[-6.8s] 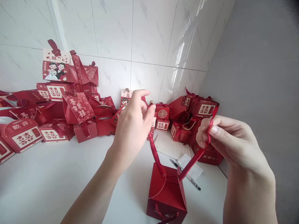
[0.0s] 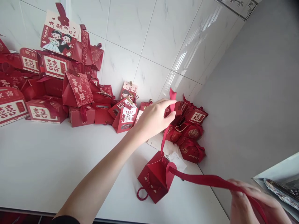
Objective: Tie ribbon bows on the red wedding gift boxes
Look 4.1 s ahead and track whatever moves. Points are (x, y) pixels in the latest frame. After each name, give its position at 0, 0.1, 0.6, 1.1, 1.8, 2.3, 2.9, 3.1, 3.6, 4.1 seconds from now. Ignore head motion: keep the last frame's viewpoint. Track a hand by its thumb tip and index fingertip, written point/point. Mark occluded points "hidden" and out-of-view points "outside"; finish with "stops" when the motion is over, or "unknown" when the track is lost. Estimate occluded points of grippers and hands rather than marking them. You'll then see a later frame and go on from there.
red gift box with gold emblem: (157, 178) (157, 178) (155, 169) (143, 162) (161, 162) (167, 166) stops
red satin ribbon: (196, 179) (191, 166) (175, 139) (172, 133) (186, 140) (192, 143) (192, 133) (191, 133) (191, 137) (182, 127)
left hand: (173, 112)/(177, 103) (174, 109)/(178, 101) (173, 106)/(177, 95) (175, 107)/(174, 110) (190, 111)/(180, 115) (197, 113)/(188, 118) (192, 114)/(198, 116) (187, 119)/(198, 117) (198, 120)/(205, 121) (188, 107)/(184, 114)

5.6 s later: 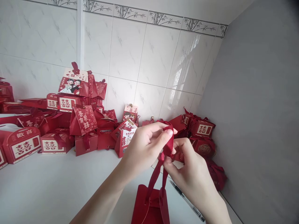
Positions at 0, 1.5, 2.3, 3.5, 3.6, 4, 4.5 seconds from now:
red gift box with gold emblem: (150, 207) (150, 206) outside hidden hidden outside outside
red satin ribbon: (167, 151) (169, 154) (172, 150) (152, 179) (149, 181) (149, 176) (143, 218)
left hand: (173, 131)/(176, 138) (172, 133)/(173, 142) (171, 143)/(177, 143) (163, 128)/(164, 131) (159, 128)/(159, 132) (117, 133)/(115, 139) (80, 180)/(79, 182)
right hand: (171, 156)/(172, 152) (172, 156)/(172, 148) (184, 138)/(191, 129) (201, 141)/(208, 124) (204, 146)/(210, 128) (211, 174)/(215, 156) outside/(245, 218)

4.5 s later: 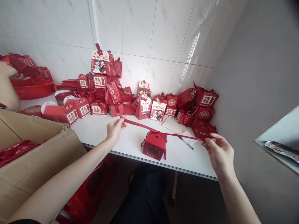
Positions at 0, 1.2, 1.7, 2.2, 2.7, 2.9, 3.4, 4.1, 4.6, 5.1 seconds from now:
red gift box with gold emblem: (155, 146) (156, 145) (155, 146) (157, 148) (158, 148) (161, 138) (159, 131) stops
red satin ribbon: (158, 132) (168, 101) (159, 136) (159, 137) (160, 139) (161, 130) (160, 124) (162, 122) stops
left hand: (125, 119)/(125, 120) (167, 92)/(164, 98) (130, 106)/(130, 103) (153, 137)/(149, 138) (154, 137)/(150, 144) (154, 131)/(152, 134) (153, 125)/(150, 126) (155, 120)/(151, 121) (159, 116)/(154, 119) (158, 121)/(159, 118)
right hand: (205, 137)/(210, 134) (175, 93)/(178, 86) (209, 108)/(214, 101) (166, 139)/(169, 143) (169, 139)/(170, 145) (168, 131)/(168, 135) (167, 127)/(169, 131) (170, 123)/(170, 128) (164, 121)/(161, 122) (165, 121)/(160, 121)

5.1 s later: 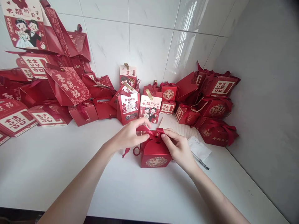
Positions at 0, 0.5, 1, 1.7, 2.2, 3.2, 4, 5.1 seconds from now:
red gift box with gold emblem: (156, 152) (155, 154) (155, 154) (153, 157) stops
left hand: (149, 135)/(151, 129) (159, 135)/(160, 135) (161, 136)/(162, 138) (159, 131)/(160, 132) (158, 131)/(158, 130) (154, 137)/(157, 137) (158, 132)/(155, 137) (156, 126)/(152, 133)
right hand: (162, 134)/(154, 134) (160, 136)/(163, 134) (158, 134)/(158, 135) (154, 141)/(162, 135) (152, 143)/(153, 142) (157, 137)/(161, 136) (158, 135)/(161, 138) (159, 138)/(159, 139)

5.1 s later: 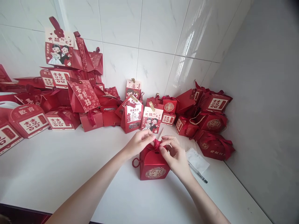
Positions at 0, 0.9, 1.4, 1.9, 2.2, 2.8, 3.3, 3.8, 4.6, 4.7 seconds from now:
left hand: (158, 135)/(154, 142) (153, 136)/(149, 142) (155, 137)/(151, 141) (153, 138)/(149, 144) (152, 141)/(149, 146) (148, 144)/(142, 148) (152, 144)/(141, 150) (153, 144)/(144, 149) (151, 149)/(142, 149) (150, 150)/(142, 149)
right hand: (160, 146)/(160, 147) (165, 144)/(163, 147) (167, 142)/(164, 145) (169, 143)/(165, 145) (169, 144)/(164, 147) (172, 148)/(165, 152) (171, 140)/(175, 156) (162, 146)/(171, 159) (165, 157)/(170, 159) (166, 157)/(170, 159)

